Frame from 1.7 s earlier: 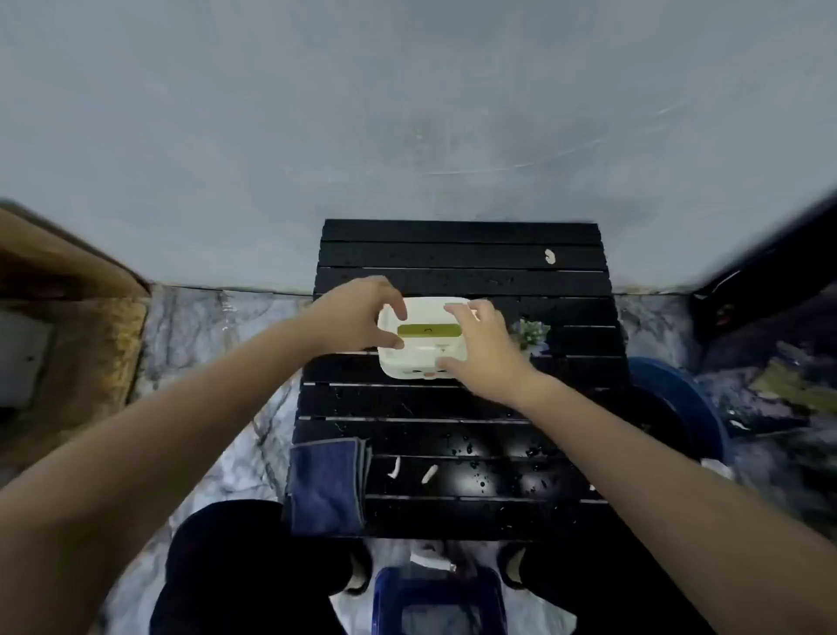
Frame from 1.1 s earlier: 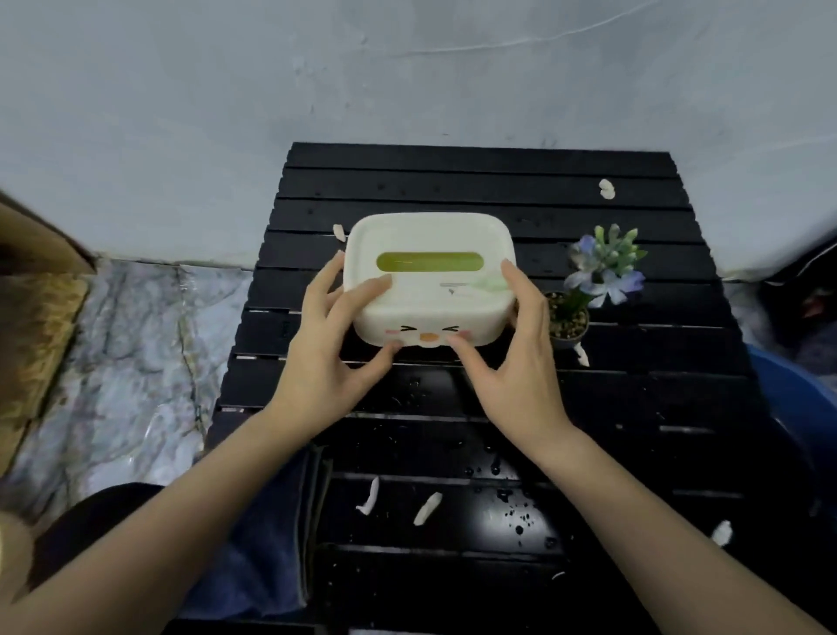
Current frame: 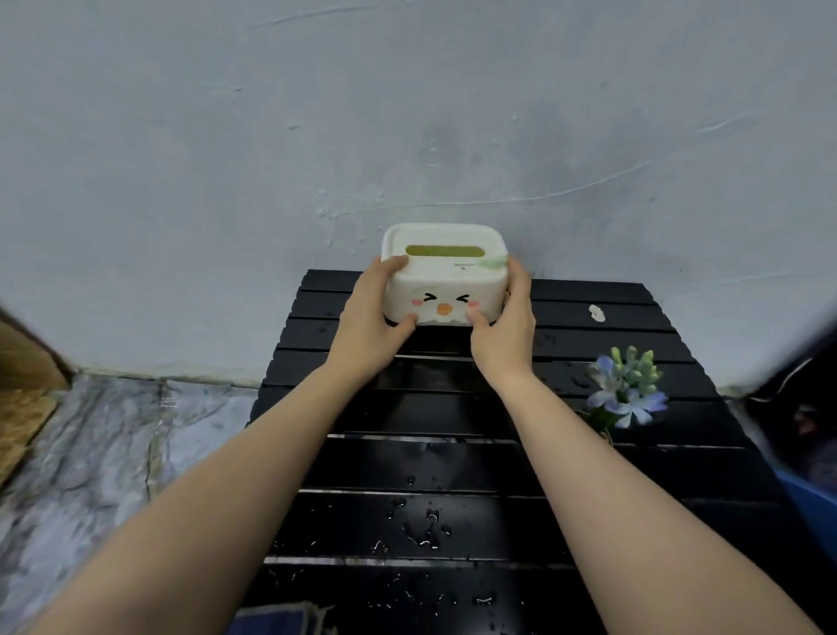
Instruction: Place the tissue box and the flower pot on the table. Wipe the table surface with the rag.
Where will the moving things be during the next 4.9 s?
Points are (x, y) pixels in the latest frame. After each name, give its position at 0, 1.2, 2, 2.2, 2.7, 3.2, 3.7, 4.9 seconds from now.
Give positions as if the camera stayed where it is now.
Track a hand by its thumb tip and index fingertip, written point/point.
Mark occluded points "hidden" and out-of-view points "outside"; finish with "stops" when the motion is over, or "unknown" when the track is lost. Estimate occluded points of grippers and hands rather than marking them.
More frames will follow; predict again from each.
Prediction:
small gray pot with blue flowers: (602, 426) (572, 433) (540, 299) (533, 302) (538, 307) stops
blue folded rag: (277, 621) (277, 621) (277, 621) (277, 621) (277, 621) (277, 621) outside (469, 470)
left hand: (413, 319)/(405, 260) (495, 496)/(488, 450) (505, 408)/(495, 379) (506, 409)/(495, 380) (474, 391)/(468, 357) outside/(200, 611) outside/(329, 607) (464, 487)/(450, 434)
right hand: (472, 309)/(504, 256) (564, 480)/(565, 428) (529, 309)/(530, 291) (523, 316)/(522, 295) (532, 377)/(531, 344) outside/(550, 569) outside/(563, 581) outside/(561, 576)

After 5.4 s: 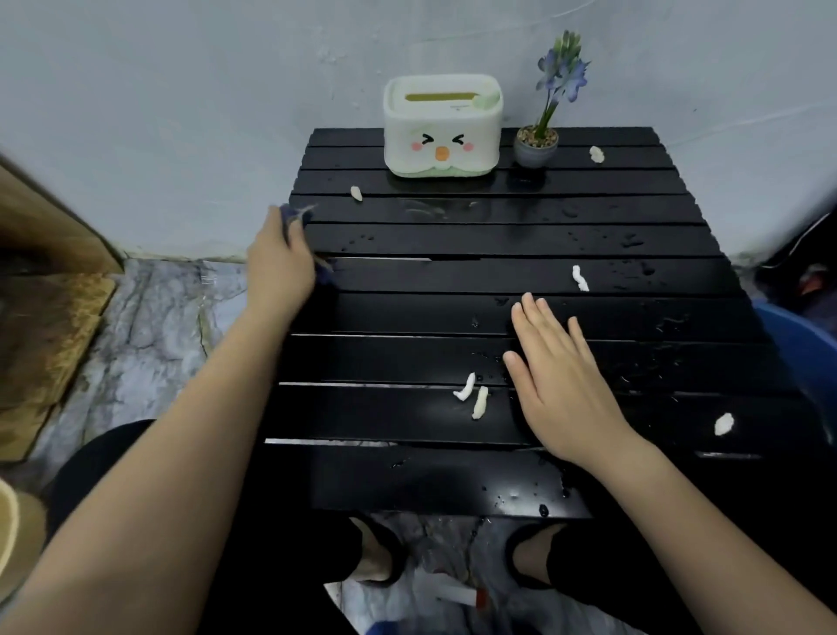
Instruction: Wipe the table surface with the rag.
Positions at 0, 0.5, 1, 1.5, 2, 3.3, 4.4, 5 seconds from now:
blue folded rag: (301, 236) (523, 242) (319, 193) (534, 254) (304, 282) (628, 264) (623, 207) (598, 298)
small white paper scrap: (356, 194) (356, 194) (356, 194) (529, 270) (530, 271) (641, 292) stops
twisted white paper scrap: (579, 278) (579, 278) (579, 278) (579, 278) (579, 278) (630, 299) (641, 302) (641, 302)
left hand: (296, 224)/(300, 226) (514, 249)/(515, 223) (309, 190)/(310, 190) (518, 258)/(531, 236) (299, 294)/(280, 264) (616, 278)/(630, 247) (625, 196)/(634, 183) (592, 297)/(603, 271)
right hand: (512, 351)/(518, 303) (513, 354)/(518, 308) (514, 352)/(518, 308) (514, 352)/(519, 308) (584, 376)/(603, 331) (635, 351)/(681, 316) (637, 352)/(680, 319) (628, 360)/(674, 324)

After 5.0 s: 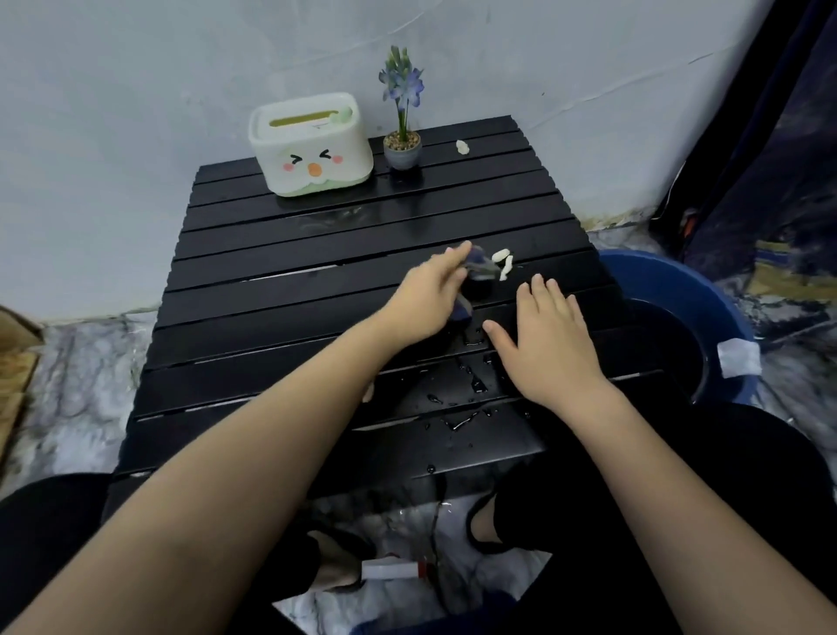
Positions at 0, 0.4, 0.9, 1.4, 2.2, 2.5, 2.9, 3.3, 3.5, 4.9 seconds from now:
blue folded rag: (471, 272) (210, 389) (427, 348) (246, 421) (401, 364) (455, 360) (579, 324) (671, 294) (648, 249) (603, 224)
curved white paper scrap: (355, 377) (355, 377) (449, 362) (523, 348) (523, 348) (523, 348) hidden hidden hidden hidden
oval white paper wad: (576, 359) (576, 359) (576, 359) (576, 359) (576, 359) (576, 359) (601, 350) (664, 316) hidden hidden
left hand: (456, 272)/(464, 248) (197, 404)/(196, 380) (422, 383)/(405, 323) (239, 455)/(207, 410) (399, 387)/(373, 333) (456, 396)/(432, 339) (587, 362)/(564, 303) (644, 310)/(654, 260) (627, 255)/(639, 246) (598, 224)/(619, 202)
right hand: (491, 319)/(528, 281) (453, 372)/(472, 322) (458, 373)/(474, 323) (462, 372)/(476, 324) (628, 382)/(655, 345) (626, 384)/(656, 347) (631, 386)/(663, 347) (639, 386)/(671, 344) (637, 385)/(667, 345) (628, 370)/(664, 338)

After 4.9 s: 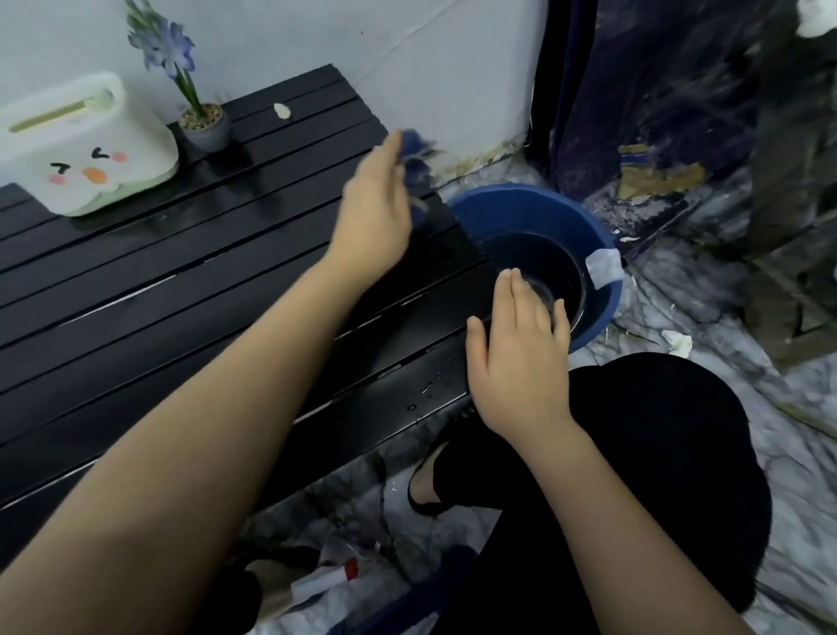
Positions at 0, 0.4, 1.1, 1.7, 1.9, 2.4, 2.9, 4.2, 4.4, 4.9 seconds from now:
blue folded rag: (415, 168) (130, 401) (504, 245) (269, 454) (390, 428) (523, 309) (385, 211) (413, 184) (285, 173) (118, 233)
left hand: (407, 169)/(424, 140) (117, 435)/(117, 387) (478, 257)/(501, 213) (232, 502)/(262, 434) (337, 476)/(381, 409) (483, 340)/(514, 280) (379, 233)/(387, 209) (398, 180)/(406, 163) (264, 167)/(269, 148) (126, 249)/(89, 231)
right hand: (478, 317)/(510, 273) (477, 321)/(511, 275) (476, 321)/(509, 276) (514, 322)/(539, 293) (514, 323)/(536, 296) (534, 329)/(531, 310) (530, 326)/(538, 296) (407, 315)/(421, 269) (349, 267)/(358, 220) (201, 151)/(190, 111)

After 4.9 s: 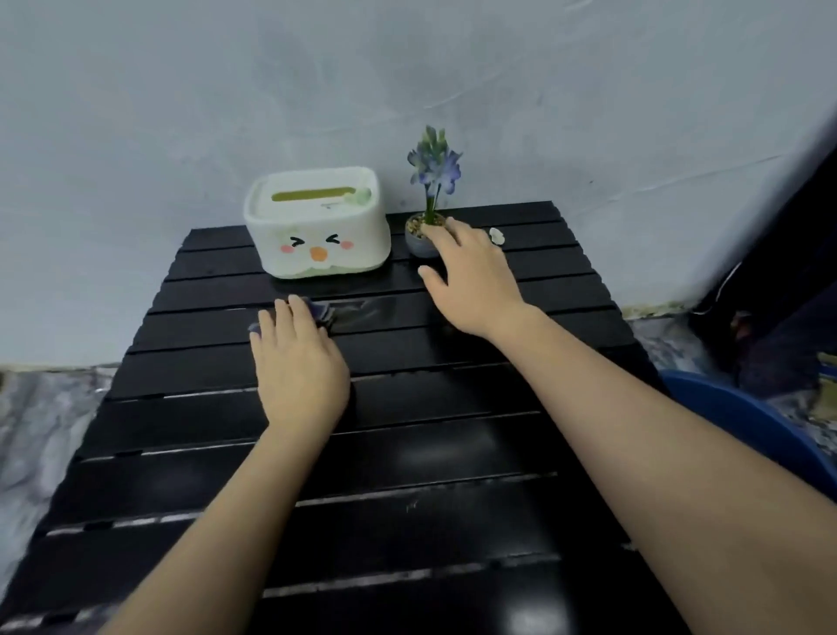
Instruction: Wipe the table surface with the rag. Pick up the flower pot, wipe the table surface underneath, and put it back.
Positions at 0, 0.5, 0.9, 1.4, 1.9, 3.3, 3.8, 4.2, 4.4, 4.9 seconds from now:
small gray pot with blue flowers: (424, 236) (439, 213) (520, 158) (558, 166) (573, 168) (559, 186) (555, 192) (536, 206) (508, 229) (490, 239)
blue folded rag: (314, 314) (456, 295) (393, 264) (555, 259) (532, 239) (587, 276) (607, 318) (612, 402) (502, 315) (510, 392)
crumpled white paper wad: (497, 236) (497, 236) (497, 236) (546, 271) (587, 425) stops
left hand: (315, 334)/(290, 304) (436, 298)/(445, 280) (441, 266)/(410, 240) (532, 255)/(560, 247) (513, 239)/(530, 221) (561, 281)/(599, 270) (570, 315)/(615, 309) (585, 378)/(625, 378) (477, 317)/(504, 297) (480, 387)/(513, 366)
right hand: (425, 266)/(428, 226) (428, 225)/(424, 200) (511, 179)/(506, 150) (553, 183)/(546, 156) (566, 182)/(560, 154) (556, 200)/(547, 175) (549, 206)/(542, 182) (531, 220)/(522, 200) (502, 243)/(496, 221) (476, 260)/(480, 221)

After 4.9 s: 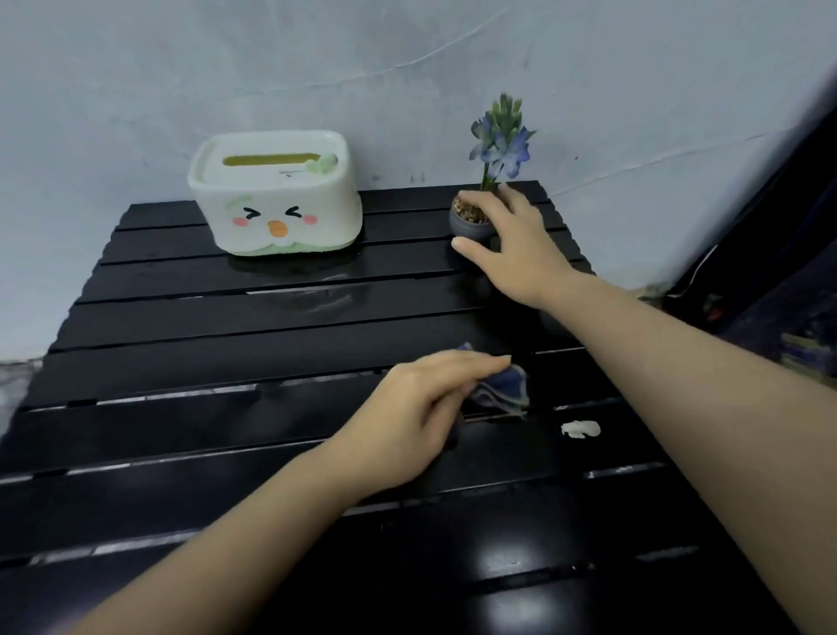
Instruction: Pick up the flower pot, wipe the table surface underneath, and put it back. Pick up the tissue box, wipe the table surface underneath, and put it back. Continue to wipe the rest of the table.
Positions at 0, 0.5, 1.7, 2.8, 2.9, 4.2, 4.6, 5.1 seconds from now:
white tissue box with cartoon face: (276, 192) (276, 192) (251, 51) (287, 103) (288, 110) (238, 195) stops
blue folded rag: (497, 386) (118, 244) (391, 249) (307, 231) (241, 214) (252, 350) (138, 382) (306, 303)
left hand: (464, 382)/(500, 358) (86, 250)/(107, 216) (372, 248)/(396, 225) (282, 248)/(312, 211) (225, 229)/(247, 192) (217, 386)/(258, 333) (150, 397)/(109, 341) (311, 324)/(294, 279)
right hand: (458, 240)/(462, 197) (304, 245)/(338, 177) (269, 94)/outside (304, 140)/(348, 54) (299, 146)/(348, 61) (276, 225)/(345, 166) (362, 569)/(395, 447) (488, 626)/(522, 486)

